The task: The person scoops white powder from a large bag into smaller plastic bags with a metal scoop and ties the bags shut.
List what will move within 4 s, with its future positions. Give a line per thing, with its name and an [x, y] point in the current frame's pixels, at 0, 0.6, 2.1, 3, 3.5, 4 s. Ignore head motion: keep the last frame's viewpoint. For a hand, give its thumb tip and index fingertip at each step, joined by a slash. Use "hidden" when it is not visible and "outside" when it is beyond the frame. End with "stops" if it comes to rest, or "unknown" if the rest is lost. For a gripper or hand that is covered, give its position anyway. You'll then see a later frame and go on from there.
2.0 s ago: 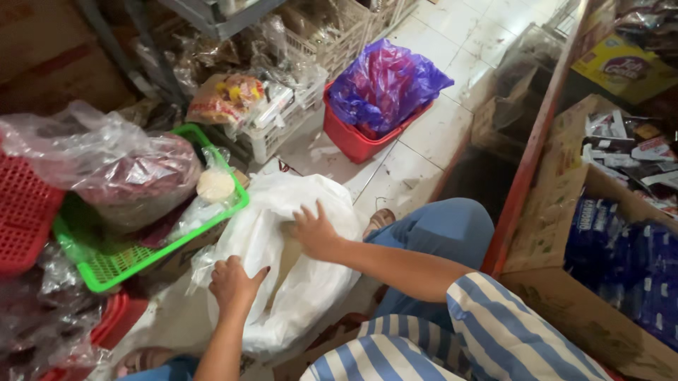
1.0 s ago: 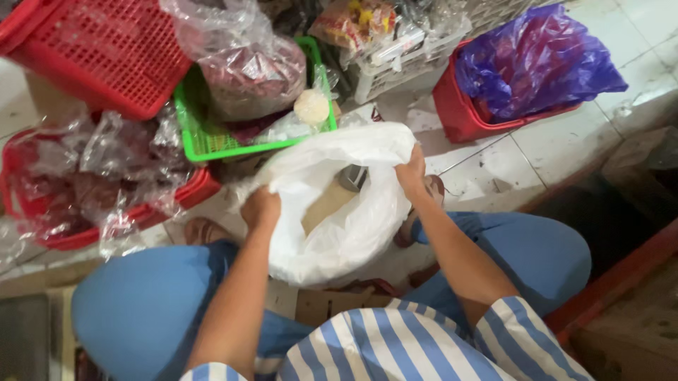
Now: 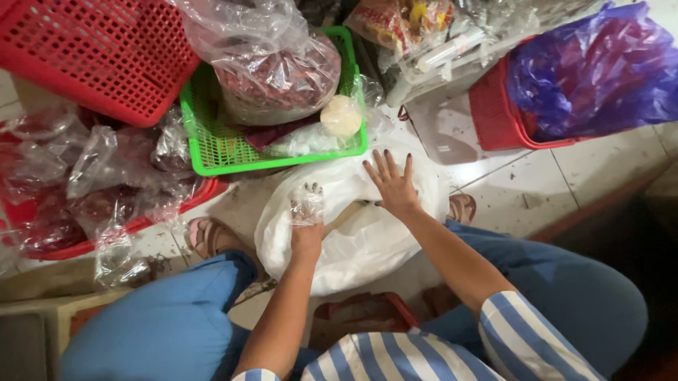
large white plastic bag of powder: [350, 217] [349, 217] [368, 204] [372, 201] [366, 206] [366, 206]
metal scoop: [371, 185] [371, 185] [371, 185] [374, 188] [355, 176] [346, 204]
small clear plastic bag: [307, 206] [294, 191] [271, 182] [265, 194] [305, 182] [298, 170]
left hand: [313, 219]/[318, 191] [318, 198]/[303, 182] [306, 182]/[296, 186] [299, 214]/[293, 197] [318, 188]/[310, 176] [312, 181]/[303, 172]
right hand: [379, 205]/[366, 161] [387, 169]/[381, 162] [387, 192]/[378, 165] [379, 180]/[379, 184] [352, 162]/[357, 165] [339, 202]/[346, 195]

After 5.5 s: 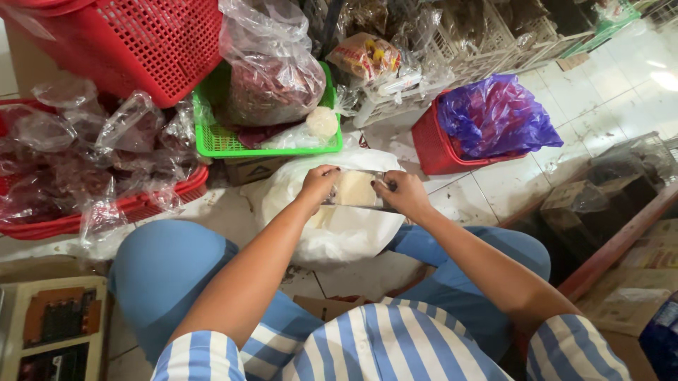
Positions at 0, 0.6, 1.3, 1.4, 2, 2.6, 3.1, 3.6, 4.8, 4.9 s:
metal scoop: [362, 189] [361, 185] [370, 185] [367, 186] [361, 189] [351, 194] [347, 185] [333, 203] [364, 188] [364, 185]
small clear plastic bag: [335, 194] [343, 189] [351, 192] [351, 193] [346, 197] [326, 206] [310, 204] [295, 202] [330, 195] [331, 196]
left hand: [338, 173]/[340, 171] [341, 174]/[341, 172] [355, 180]/[354, 172] [355, 178]/[355, 176] [348, 183]/[350, 187] [328, 189]/[329, 191] [299, 185]/[297, 186] [286, 190]/[284, 193] [324, 178]/[327, 173] [328, 179]/[333, 172]
right hand: [375, 186]/[388, 189] [365, 180]/[377, 178] [371, 183]/[384, 181] [370, 183]/[383, 179] [365, 186]/[378, 179] [354, 197]/[366, 189] [354, 187]/[362, 184] [324, 216]/[331, 199] [378, 180]/[385, 184] [373, 176]/[384, 180]

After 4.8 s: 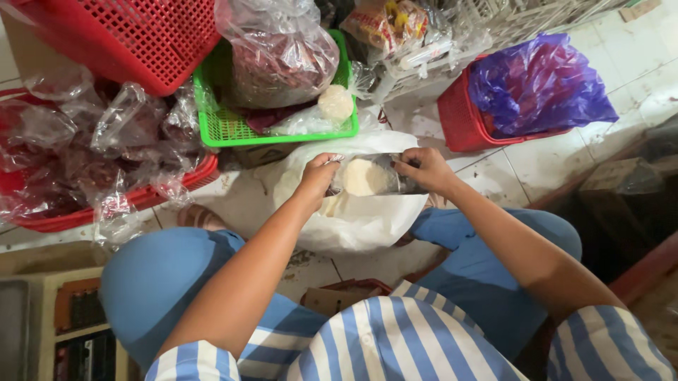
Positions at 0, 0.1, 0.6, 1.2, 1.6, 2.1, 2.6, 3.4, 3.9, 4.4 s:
metal scoop: [381, 176] [380, 173] [361, 168] [362, 179] [351, 185] [360, 194] stops
small clear plastic bag: [345, 182] [346, 184] [344, 187] [310, 180] [283, 182] [286, 180] [289, 180] [326, 145] [282, 147] [250, 165]
small tied bag of powder: [336, 103] [336, 103] [336, 103] [336, 103] [336, 103] [336, 103] [344, 108] [381, 159] [360, 152] [285, 113]
left hand: [338, 164]/[342, 158] [343, 166]/[348, 157] [342, 170]/[350, 152] [301, 150]/[307, 143] [236, 161]/[239, 158] [250, 162]/[254, 158] [262, 157]/[266, 153] [301, 98]/[308, 98] [235, 86]/[241, 86] [204, 113]/[208, 109]
right hand: [396, 167]/[405, 171] [391, 163]/[403, 167] [364, 166]/[373, 161] [371, 178]/[380, 173] [349, 191]/[349, 186] [349, 117]/[363, 104] [361, 99]/[362, 100] [404, 119]/[394, 121] [368, 117]/[361, 114] [279, 89]/[282, 85]

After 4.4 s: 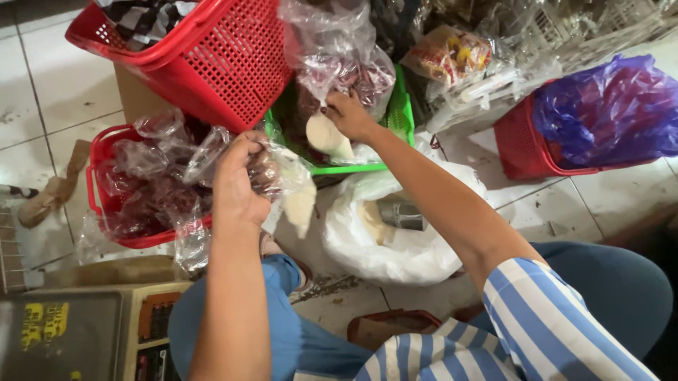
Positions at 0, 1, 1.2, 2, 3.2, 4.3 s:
metal scoop: [404, 216] [391, 206] [388, 215] [370, 222] [427, 207] [427, 210]
small clear plastic bag: [293, 193] [337, 196] [347, 211] [343, 200] [391, 209] [378, 211]
small tied bag of powder: [328, 134] [307, 150] stops
left hand: [254, 143]/[258, 140] [327, 159]/[320, 163] [335, 176]/[330, 182] [335, 176]/[333, 182] [391, 181]/[394, 182] [376, 186]/[380, 182]
right hand: [323, 110]/[326, 106] [390, 220]/[393, 219] [384, 220]/[388, 213] [369, 211]/[371, 218] [437, 206]/[455, 204] [439, 209]/[449, 205]

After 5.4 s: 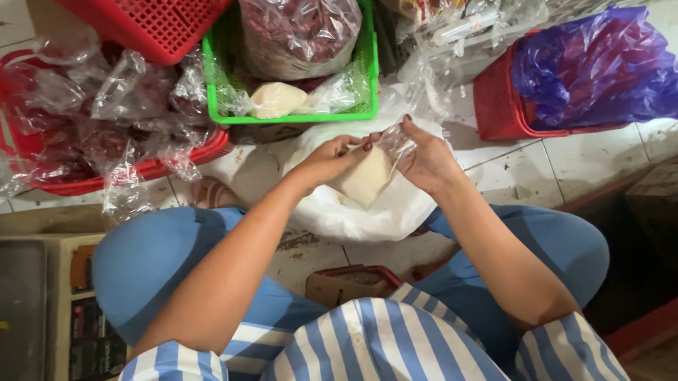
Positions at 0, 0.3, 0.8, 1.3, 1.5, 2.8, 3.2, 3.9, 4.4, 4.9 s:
small clear plastic bag: [368, 173] [377, 176] [374, 207] [354, 235] [354, 234] [360, 227] [361, 225] [359, 226] [358, 205] [356, 202]
left hand: [366, 149]/[363, 147] [376, 188]/[378, 160] [371, 188]/[378, 191] [351, 213]/[365, 225] [354, 216]/[365, 226] [360, 214]/[366, 222] [361, 214]/[367, 222] [361, 214]/[362, 219] [357, 207]/[346, 201] [354, 197]/[337, 183]
right hand: [409, 118]/[385, 129] [419, 119]/[392, 129] [400, 136]/[385, 150] [350, 180]/[342, 187] [348, 185]/[343, 191] [358, 179]/[348, 185] [358, 177]/[347, 185] [357, 176]/[348, 183] [367, 179]/[361, 176] [377, 178]/[373, 164]

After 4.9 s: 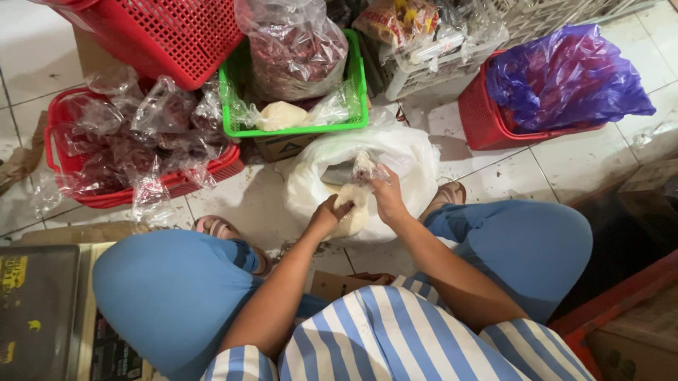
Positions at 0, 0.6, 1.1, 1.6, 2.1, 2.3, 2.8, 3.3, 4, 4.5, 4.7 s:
small clear plastic bag: [352, 205] [355, 199] [353, 195] [326, 192] [258, 161] [266, 170] [265, 177] [257, 169] [255, 157] stops
bunch of empty clear plastic bags: [332, 109] [332, 109] [332, 109] [332, 109] [332, 109] [332, 109] [332, 109] [333, 102] [345, 93] stops
left hand: [351, 203]/[335, 194] [351, 202]/[350, 192] [363, 201]/[353, 180] [317, 170]/[326, 167] [258, 145]/[256, 142] [260, 161]/[258, 161] [251, 165]/[249, 163] [246, 162]/[245, 158] [311, 160]/[301, 144] [325, 179]/[324, 170] [332, 174]/[333, 166]
right hand: [367, 178]/[363, 167] [379, 171]/[376, 163] [360, 181]/[353, 175] [360, 172]/[354, 156] [355, 180]/[353, 173] [353, 188]/[355, 182] [353, 115]/[361, 100] [355, 85]/[355, 86] [384, 107]/[381, 104] [389, 127]/[390, 113] [411, 82]/[409, 56]

